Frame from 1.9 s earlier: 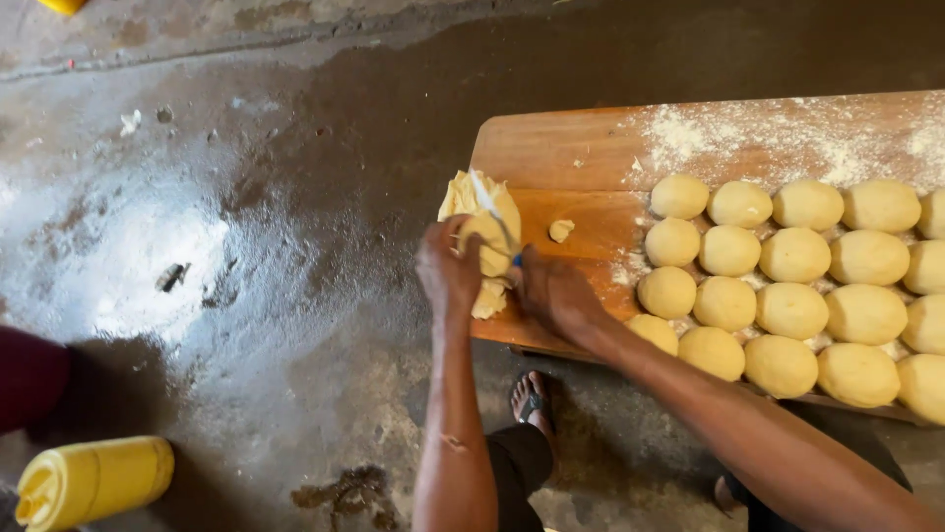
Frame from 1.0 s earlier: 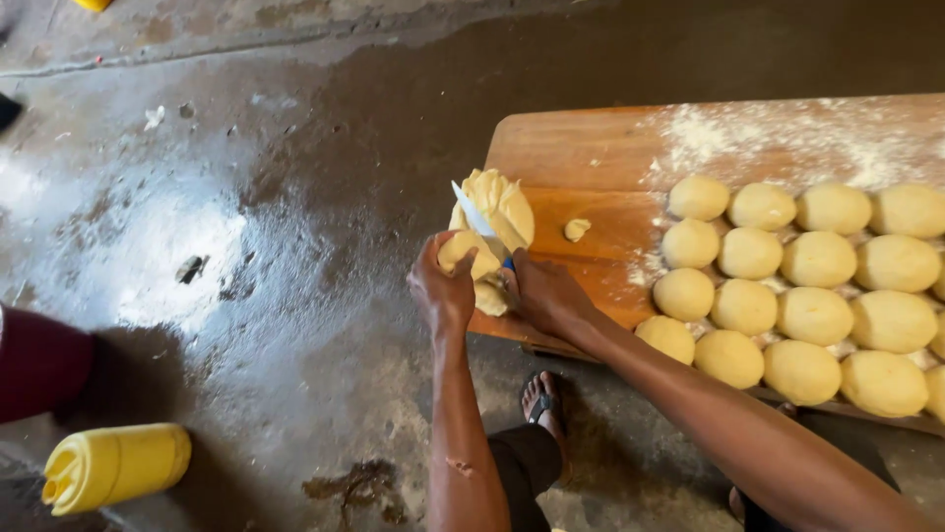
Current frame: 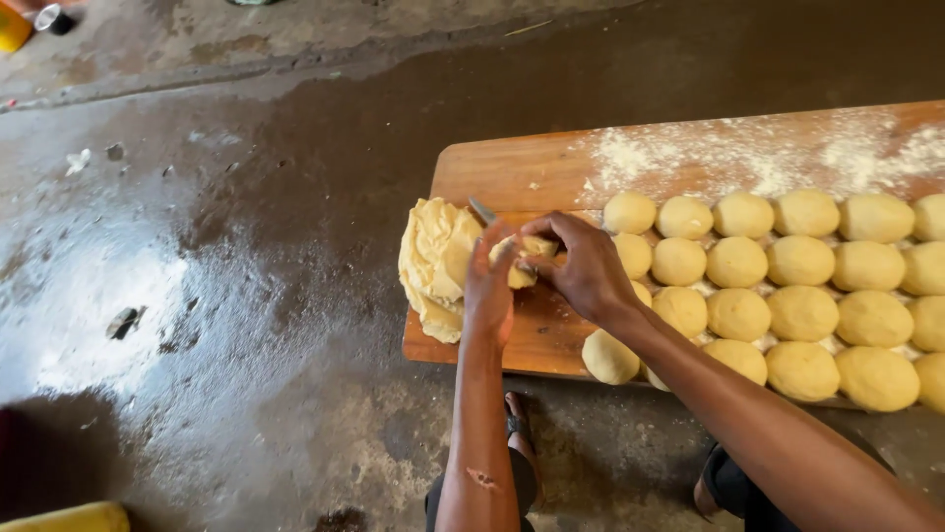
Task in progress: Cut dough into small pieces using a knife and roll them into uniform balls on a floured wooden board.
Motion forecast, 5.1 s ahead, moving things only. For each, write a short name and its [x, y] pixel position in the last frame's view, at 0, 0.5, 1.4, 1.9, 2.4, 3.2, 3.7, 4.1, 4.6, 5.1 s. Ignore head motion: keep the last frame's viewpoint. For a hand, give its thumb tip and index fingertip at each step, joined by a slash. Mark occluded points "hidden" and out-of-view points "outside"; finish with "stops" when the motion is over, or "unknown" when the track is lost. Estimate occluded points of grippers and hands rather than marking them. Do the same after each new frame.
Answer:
ball-sized dough piece: [521, 257] [549, 237] [621, 233] hidden hidden [585, 219] [589, 230] [581, 228] [586, 228] [593, 230]
left hand: [512, 243]/[497, 223] [548, 238]/[545, 191] [629, 231]/[628, 191] unknown
right hand: [517, 263]/[522, 227] [559, 254]/[566, 223] [621, 247]/[633, 225] unknown

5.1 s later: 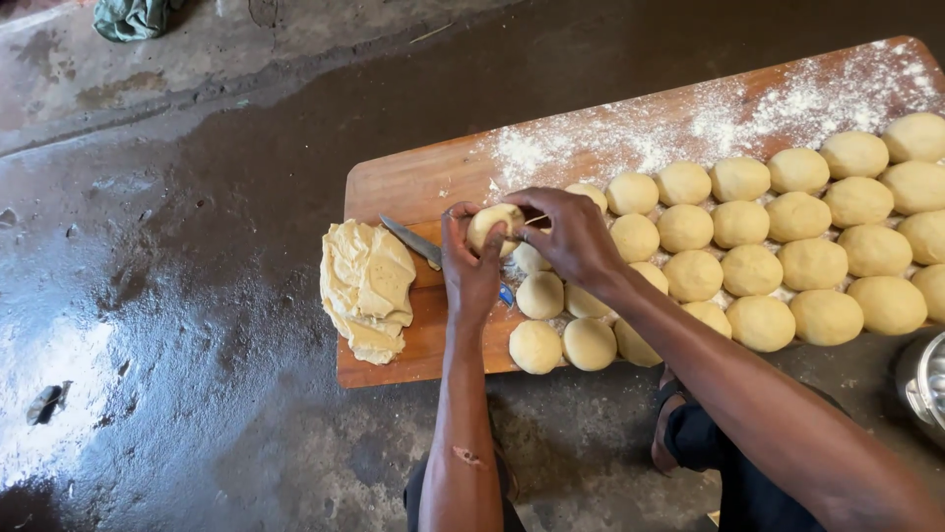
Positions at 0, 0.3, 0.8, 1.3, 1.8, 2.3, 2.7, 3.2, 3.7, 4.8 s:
ball-sized dough piece: [495, 228] [484, 232] [485, 235] [495, 224] [500, 222] [483, 245] [500, 243] [584, 214] outside [899, 142]
left hand: [502, 225]/[479, 206] [491, 238]/[485, 203] [487, 229]/[480, 209] [494, 229]/[479, 203] [498, 229]/[486, 200] [425, 227]/[457, 210] [459, 225]/[468, 212] [499, 208]/[514, 181] [478, 215]/[494, 198] [428, 223]/[449, 208]
right hand: [516, 229]/[505, 208] [503, 243]/[508, 215] [512, 236]/[512, 218] [516, 233]/[517, 204] [512, 237]/[516, 201] [495, 260]/[493, 227] [493, 250]/[492, 215] [535, 240]/[546, 197] outside [899, 134]/[907, 110]

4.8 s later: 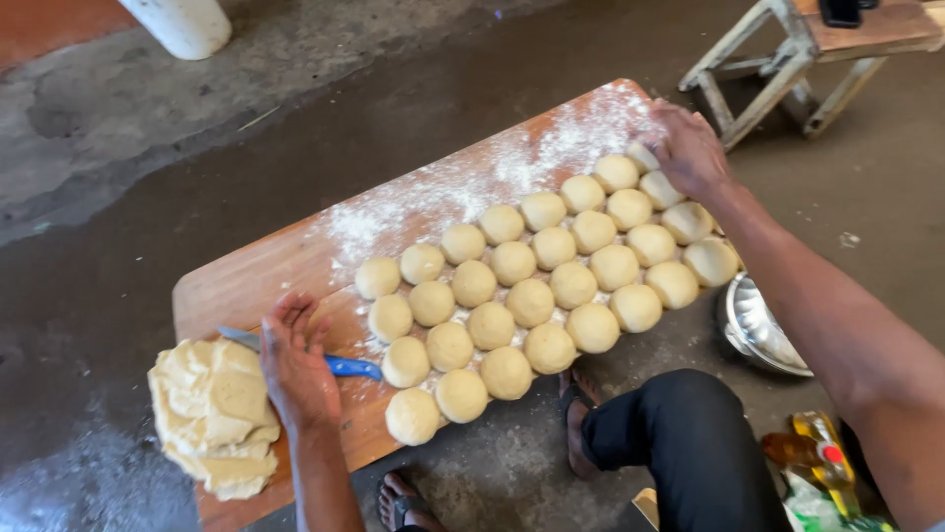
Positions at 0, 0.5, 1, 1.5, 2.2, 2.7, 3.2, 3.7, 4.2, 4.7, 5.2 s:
knife with blue handle: [300, 355] [300, 355] [274, 322] [225, 340] [263, 425] [310, 389] [268, 375] [261, 453] [216, 409] [270, 404] [313, 362]
large lump of dough: [216, 414] [216, 414] [212, 409] [202, 412] [208, 413] [204, 416] [221, 408] [212, 425] [188, 433] stops
ball-sized dough piece: hidden hidden hidden hidden hidden hidden hidden [169, 434] [164, 438] [65, 484] [261, 403]
left hand: [266, 322]/[291, 298] [153, 384]/[173, 369] [190, 407]/[170, 400] [255, 389]/[201, 361] [210, 396]/[181, 391] [237, 394]/[217, 369] [228, 390]/[207, 383] [176, 427]/[151, 421] [154, 450]/[137, 427] [34, 525]/[3, 509] [221, 391]/[198, 352]
right hand: [646, 145]/[646, 127] [365, 351]/[358, 330] [295, 362]/[305, 340] [231, 376]/[253, 367] [276, 431]/[298, 467] [320, 398]/[346, 424] [276, 389]/[306, 394] [272, 471]/[300, 452] [229, 427]/[261, 426] [300, 432]/[300, 409] [282, 389]/[278, 379]

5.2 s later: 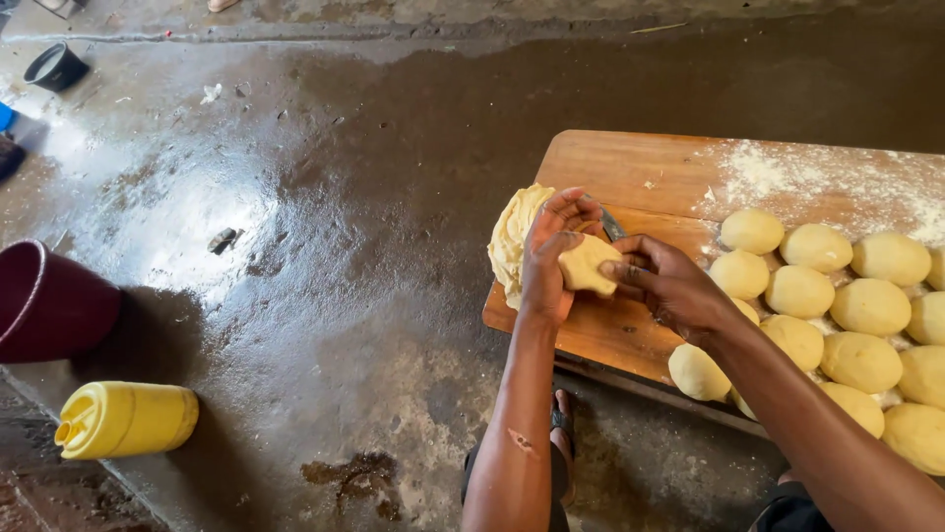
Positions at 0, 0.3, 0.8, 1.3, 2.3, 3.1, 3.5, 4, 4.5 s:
ball-sized dough piece: [589, 265] [633, 241] [610, 233] [659, 232] [637, 230] [643, 229] [622, 231] stops
left hand: [581, 235]/[579, 196] [633, 241]/[632, 215] [601, 240]/[614, 190] [664, 256]/[649, 217] [646, 244]/[651, 202] [655, 234]/[638, 207] [626, 231]/[623, 200] [626, 233]/[619, 206] [634, 231]/[626, 219]
right hand: [608, 267]/[603, 257] [638, 252]/[661, 228] [638, 243]/[639, 226] [658, 242]/[668, 214] [644, 248]/[653, 221] [650, 236]/[665, 211] [630, 247]/[645, 218] [636, 244]/[649, 223] [639, 238]/[646, 234]

